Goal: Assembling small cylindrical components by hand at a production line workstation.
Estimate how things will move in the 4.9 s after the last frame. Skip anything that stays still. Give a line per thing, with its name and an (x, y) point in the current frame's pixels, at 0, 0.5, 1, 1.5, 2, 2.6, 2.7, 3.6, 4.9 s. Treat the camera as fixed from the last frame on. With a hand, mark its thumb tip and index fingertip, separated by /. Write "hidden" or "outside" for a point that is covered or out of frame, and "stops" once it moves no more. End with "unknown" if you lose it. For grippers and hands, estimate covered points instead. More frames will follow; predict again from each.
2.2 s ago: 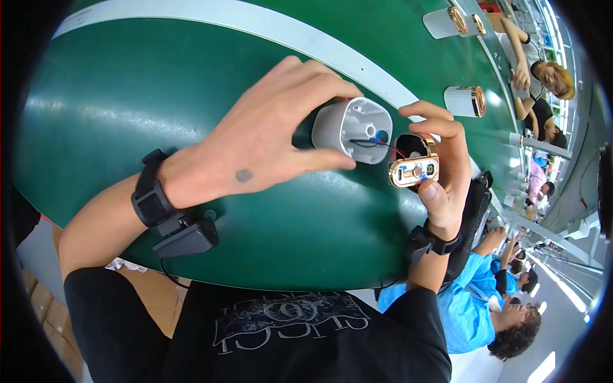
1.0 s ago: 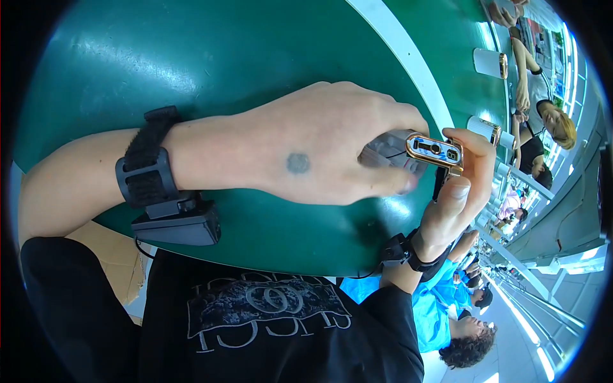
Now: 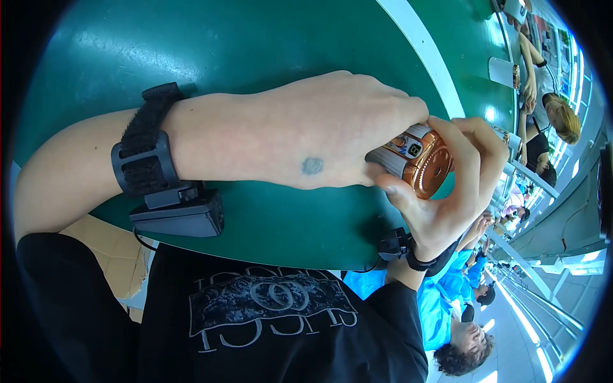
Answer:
white ribbed cylindrical device with wired gold cap: (410, 160) (439, 79) (400, 26) (481, 35) (497, 46) stops
white ribbed cylindrical device with wired gold cap: hidden hidden hidden hidden outside (391, 52) (391, 47) (368, 32) (399, 23)
left hand: (388, 177)/(401, 132) (428, 141)/(410, 76) (372, 80)/outside unknown
right hand: (365, 185)/(441, 124) (453, 116)/(469, 47) (458, 13)/outside (468, 27)/(506, 38) unknown

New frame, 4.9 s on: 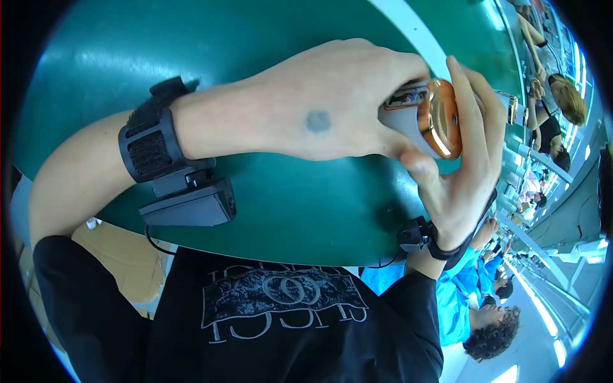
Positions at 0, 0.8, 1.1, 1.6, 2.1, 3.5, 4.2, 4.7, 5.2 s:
white ribbed cylindrical device with wired gold cap: (420, 118) (448, 91) (451, 112) (443, 114) (406, 116) (423, 99) (401, 118) (400, 131) (421, 115)
left hand: (422, 150)/(411, 104) (463, 99)/(397, 65) (463, 124)/(393, 80) (446, 130)/(392, 76) (387, 149)/(435, 43) (361, 131)/(411, 88) (349, 153)/(405, 112) (337, 171)/(387, 120) (348, 186)/(379, 134)
right hand: (377, 155)/(449, 78) (495, 111)/(434, 46) (511, 144)/(436, 52) (506, 132)/(431, 57) (419, 93)/(414, 53) (464, 95)/(433, 52) (435, 94)/(417, 63) (438, 115)/(411, 78) (448, 139)/(420, 86)

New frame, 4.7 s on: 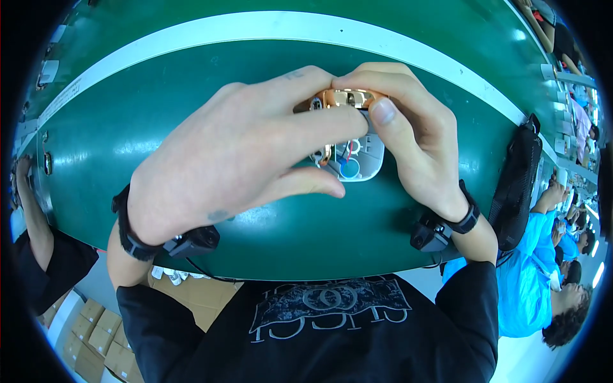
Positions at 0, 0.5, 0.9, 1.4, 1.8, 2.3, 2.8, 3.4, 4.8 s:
white ribbed cylindrical device with wired gold cap: (349, 140) (338, 116) (362, 107) (371, 101) (357, 108) (355, 114) (355, 116) (372, 94) (373, 78)
left hand: (321, 194)/(343, 133) (334, 204)/(337, 150) (336, 169)/(343, 128) (357, 149)/(351, 51) (361, 150)/(368, 70) (364, 148)/(373, 68) (367, 149)/(375, 70) (387, 136)/(362, 76) (369, 83)/(347, 69)
right hand: (378, 104)/(345, 84) (386, 125)/(351, 87) (388, 110)/(362, 72) (387, 104)/(373, 50) (407, 137)/(393, 60) (398, 145)/(394, 65) (390, 152)/(390, 70) (347, 170)/(391, 20) (431, 35)/(361, 47)

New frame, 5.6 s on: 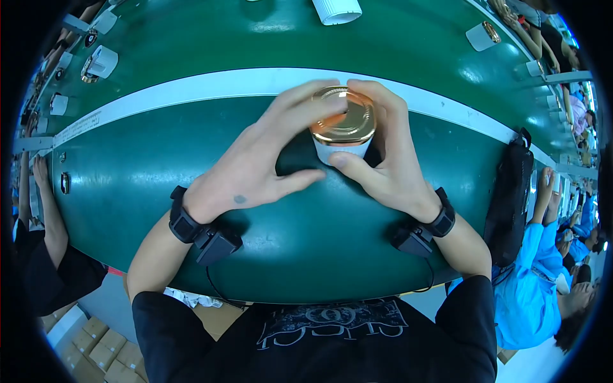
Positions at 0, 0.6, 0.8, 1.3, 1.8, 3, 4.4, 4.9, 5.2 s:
white ribbed cylindrical device with wired gold cap: (343, 127) (297, 192) (297, 202) (392, 62) (445, 52) (396, 70) (396, 70) (396, 70) hidden
white ribbed cylindrical device with wired gold cap: (337, 9) (337, 9) (337, 9) (337, 9) (337, 9) (277, 170) (251, 179) (273, 186) (296, 157)
left hand: (320, 177)/(338, 99) (276, 85)/(338, 104) (288, 103)/(341, 126) (253, 79)/(265, 70) (287, 113)/(286, 88) (297, 200)/(307, 131) (296, 173)/(305, 151) (304, 174)/(325, 159) (316, 146)/(333, 134)
right hand: (332, 161)/(352, 82) (299, 202)/(291, 155) (295, 212)/(291, 167) (378, 83)/(405, 39) (436, 55)/(460, 34) (371, 97)/(310, 100) (300, 232)/(262, 142) (330, 242)/(297, 141) (357, 184)/(335, 91)

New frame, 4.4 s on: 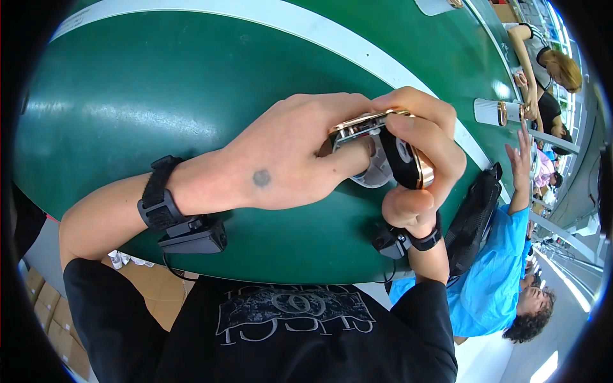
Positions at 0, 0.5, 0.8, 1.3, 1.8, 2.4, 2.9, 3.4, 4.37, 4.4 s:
white ribbed cylindrical device with wired gold cap: (381, 153) (390, 164) (412, 144) (370, 153) (377, 160) (378, 164) (379, 162) (381, 167) (386, 118) (386, 117)
left hand: (364, 151)/(364, 130) (382, 158)/(383, 145) (401, 134)/(398, 125) (375, 149)/(382, 132) (366, 184)/(393, 127) (371, 195)/(399, 129) (366, 197)/(392, 137) (366, 198)/(391, 142) (366, 159)/(373, 72) (365, 161)/(374, 73)
right hand: (425, 223)/(380, 113) (424, 234)/(409, 128) (460, 191)/(444, 100) (347, 235)/(373, 127) (399, 218)/(417, 123) (418, 228)/(391, 134) (401, 233)/(383, 138) (407, 221)/(383, 153) (416, 125)/(394, 71) (419, 121)/(393, 71)

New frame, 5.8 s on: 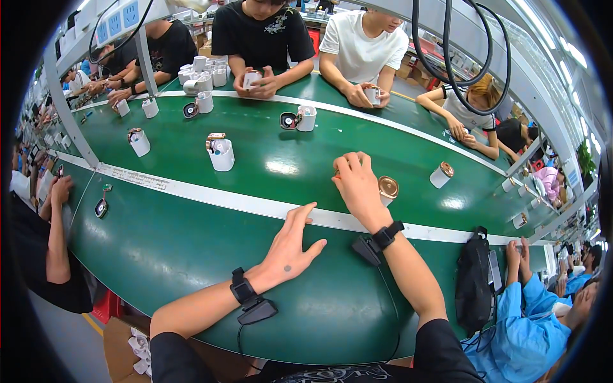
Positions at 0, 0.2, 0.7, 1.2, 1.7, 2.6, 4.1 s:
white ribbed cylindrical device with wired gold cap: (345, 174) (331, 201) (329, 237) (318, 239) (322, 233) (319, 247) (325, 248)
left hand: (322, 244)/(313, 204) (320, 244)/(309, 202) (331, 258)/(324, 226) (328, 259)/(324, 225) (329, 254)/(321, 224) (336, 250)/(337, 239) (331, 261)/(333, 243)
right hand: (337, 185)/(337, 165) (323, 216)/(328, 184) (343, 249)/(341, 224) (344, 265)/(339, 225) (348, 247)/(348, 235) (350, 265)/(342, 220) (364, 257)/(359, 219)

